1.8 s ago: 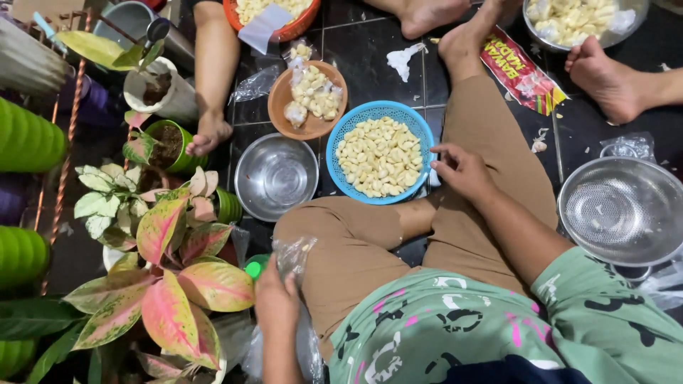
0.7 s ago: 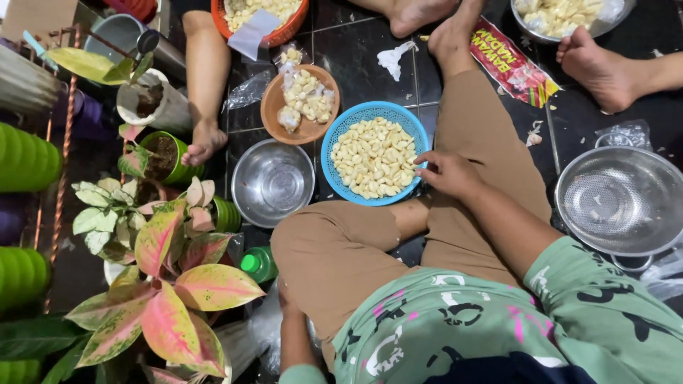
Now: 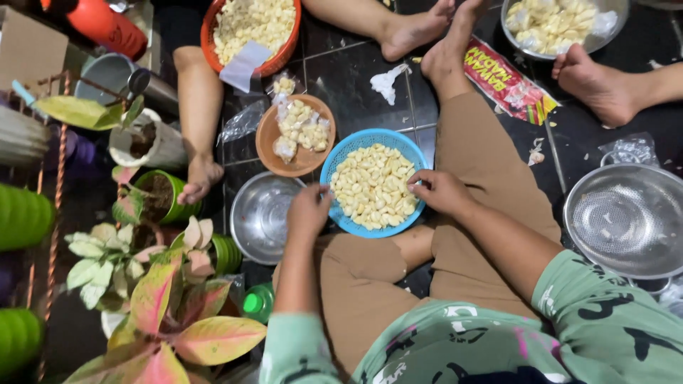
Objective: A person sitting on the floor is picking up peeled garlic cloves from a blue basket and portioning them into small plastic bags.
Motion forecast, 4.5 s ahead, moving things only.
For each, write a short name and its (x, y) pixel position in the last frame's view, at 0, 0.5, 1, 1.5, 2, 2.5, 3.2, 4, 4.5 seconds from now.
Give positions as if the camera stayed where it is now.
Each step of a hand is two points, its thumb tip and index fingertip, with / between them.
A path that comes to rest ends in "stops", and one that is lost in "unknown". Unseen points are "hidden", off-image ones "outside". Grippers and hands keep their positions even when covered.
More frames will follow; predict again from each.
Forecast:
small clear bag of garlic: (313, 135) (315, 125) (395, 208) (412, 212) (377, 211) (406, 213) (466, 164) (390, 196) (393, 204)
left hand: (328, 195)/(324, 194) (330, 117)/(330, 115) (380, 206)/(377, 193) (417, 223)/(418, 219) (354, 198)/(373, 183) (392, 207)/(405, 191) (297, 198)/(295, 190) (380, 198)/(369, 177) (380, 197)/(379, 197)
right hand: (412, 190)/(409, 184) (410, 174)/(409, 170) (412, 186)/(405, 176) (420, 193)/(422, 193) (401, 207)/(391, 208) (411, 193)/(400, 207) (450, 169)/(461, 153) (400, 198)/(399, 179) (402, 192)/(403, 191)

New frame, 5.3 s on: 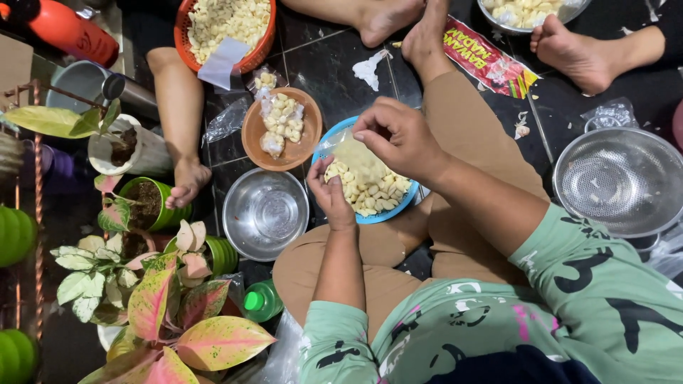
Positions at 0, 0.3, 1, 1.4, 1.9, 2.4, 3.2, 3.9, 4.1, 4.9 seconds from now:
small clear bag of garlic: (357, 158) (346, 181) (254, 301) hidden hidden hidden hidden hidden hidden hidden
small clear bag of garlic: (283, 114) (283, 114) (283, 114) (283, 114) (283, 114) (287, 100) (368, 163) (398, 216) (404, 214) (388, 230)
left hand: (336, 176)/(320, 160) (367, 183)/(335, 182) (286, 316)/(276, 306) (296, 312)/(293, 317) (300, 260)/(296, 259) (301, 122)/(297, 109) (367, 188)/(369, 184) (368, 211)/(366, 210) (318, 204)/(312, 199) (371, 205)/(375, 203)
right hand: (356, 133)/(358, 132) (357, 162)/(357, 159) (404, 168)/(403, 169) (400, 171)/(399, 172) (400, 178)/(398, 175) (395, 170)/(399, 170) (398, 166)/(381, 168) (396, 219)/(389, 201) (401, 212)/(395, 199) (392, 234)/(384, 220)

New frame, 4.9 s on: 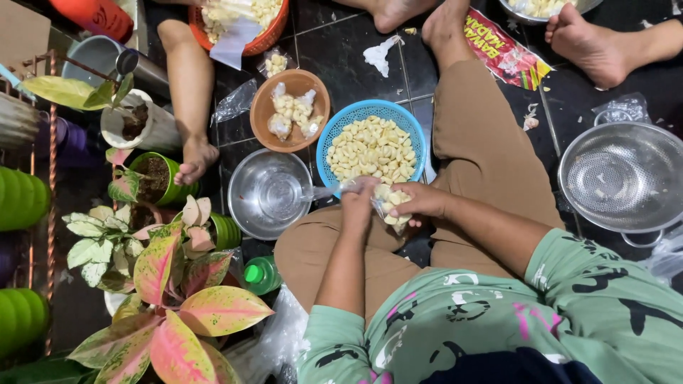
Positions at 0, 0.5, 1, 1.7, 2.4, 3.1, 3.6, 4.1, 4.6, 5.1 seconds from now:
small clear bag of garlic: (391, 205) (426, 167) (425, 150) (407, 159) (393, 165) (290, 215) (283, 324) hidden hidden hidden
left hand: (374, 185)/(379, 182) (299, 178)/(302, 170) (371, 166)/(382, 157) (402, 174)/(402, 150) (383, 160)/(382, 159) (270, 288)/(281, 267) (305, 343)/(299, 328) (287, 293)/(283, 292) (313, 171)/(311, 162) (318, 116)/(317, 115)
right hand: (394, 214)/(387, 200) (420, 174)/(418, 156) (427, 158)/(426, 140) (418, 166)/(413, 143) (413, 148)/(408, 141) (417, 150)/(411, 145) (414, 154)/(407, 150) (412, 152)/(406, 147) (395, 145)/(400, 123) (401, 145)/(403, 125)

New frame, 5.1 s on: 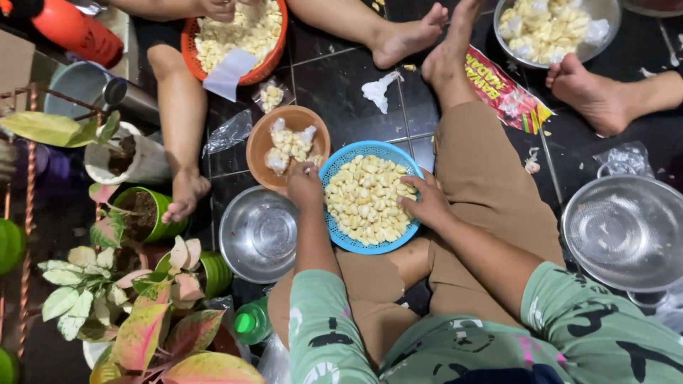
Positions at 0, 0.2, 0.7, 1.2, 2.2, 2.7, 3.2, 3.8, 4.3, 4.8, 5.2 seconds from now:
small clear bag of garlic: (309, 163) (320, 161) (389, 239) (394, 234) (441, 206) (392, 216) (378, 226) (374, 230) (396, 239) (279, 314) (266, 361)
left hand: (313, 165)/(312, 163) (320, 177)/(318, 170) (386, 241)/(383, 235) (395, 228)/(398, 224) (308, 213)/(311, 207) (348, 221)/(344, 204) (351, 220)/(347, 205) (362, 229)/(318, 209) (366, 249)/(369, 247) (276, 361)/(267, 344) (285, 370)/(282, 363)
right hand: (398, 199)/(401, 178) (405, 196)/(408, 175) (400, 234)/(403, 232) (432, 239)/(422, 218) (430, 202)/(432, 186) (399, 206)/(395, 194) (393, 188)/(381, 181) (390, 216)/(380, 210) (433, 217)/(426, 200) (444, 211)/(439, 203) (422, 223)/(417, 217)

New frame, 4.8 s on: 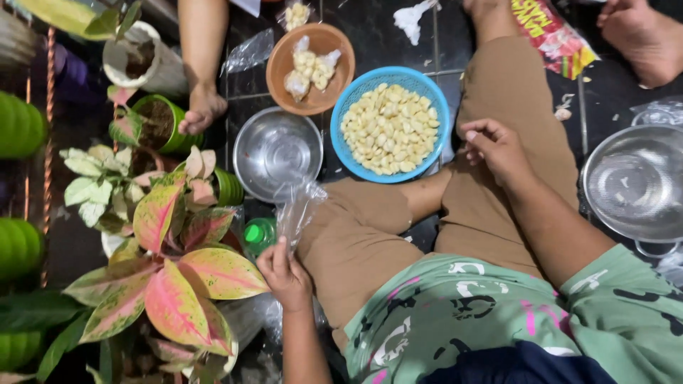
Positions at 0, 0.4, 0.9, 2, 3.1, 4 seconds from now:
small clear bag of garlic: (298, 211) (277, 269) hidden hidden hidden hidden
small clear bag of garlic: (297, 84) (297, 84) (297, 84) (297, 84) (347, 85) (398, 172)
left hand: (291, 252)/(285, 235) (294, 278)/(292, 273) (294, 274)/(285, 262) (331, 204)/(332, 205) (330, 105)/(328, 88) (389, 157)/(382, 147)
right hand: (468, 133)/(464, 126) (444, 145)/(439, 140) (442, 145)/(438, 140) (379, 155)/(367, 141) (390, 127)/(384, 106) (400, 168)/(401, 165)

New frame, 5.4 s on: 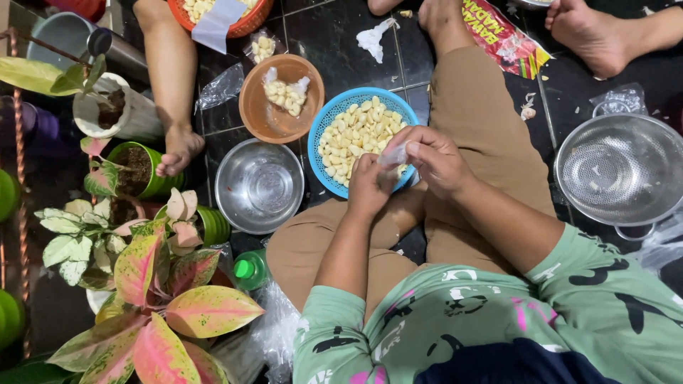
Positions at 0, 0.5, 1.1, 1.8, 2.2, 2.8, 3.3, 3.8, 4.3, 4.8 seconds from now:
small clear bag of garlic: (392, 162) (387, 175) (391, 174) (425, 108) (383, 119) (375, 133) (372, 130) (374, 172) (249, 255) (276, 293)
left hand: (392, 179)/(391, 167) (373, 164)/(376, 151) (373, 165)/(364, 152) (316, 153)/(313, 147) (378, 165)/(360, 135) (383, 164)/(367, 141) (378, 166)/(365, 139) (398, 180)/(344, 159) (272, 278)/(257, 270) (276, 295)/(268, 277)
right hand: (409, 144)/(411, 160) (395, 155)/(385, 167) (396, 166)/(392, 159) (412, 116)/(416, 94) (381, 126)/(378, 98) (375, 131)/(367, 118) (384, 109)/(365, 100) (398, 151)/(389, 143) (417, 145)/(411, 137) (414, 156)/(407, 152)

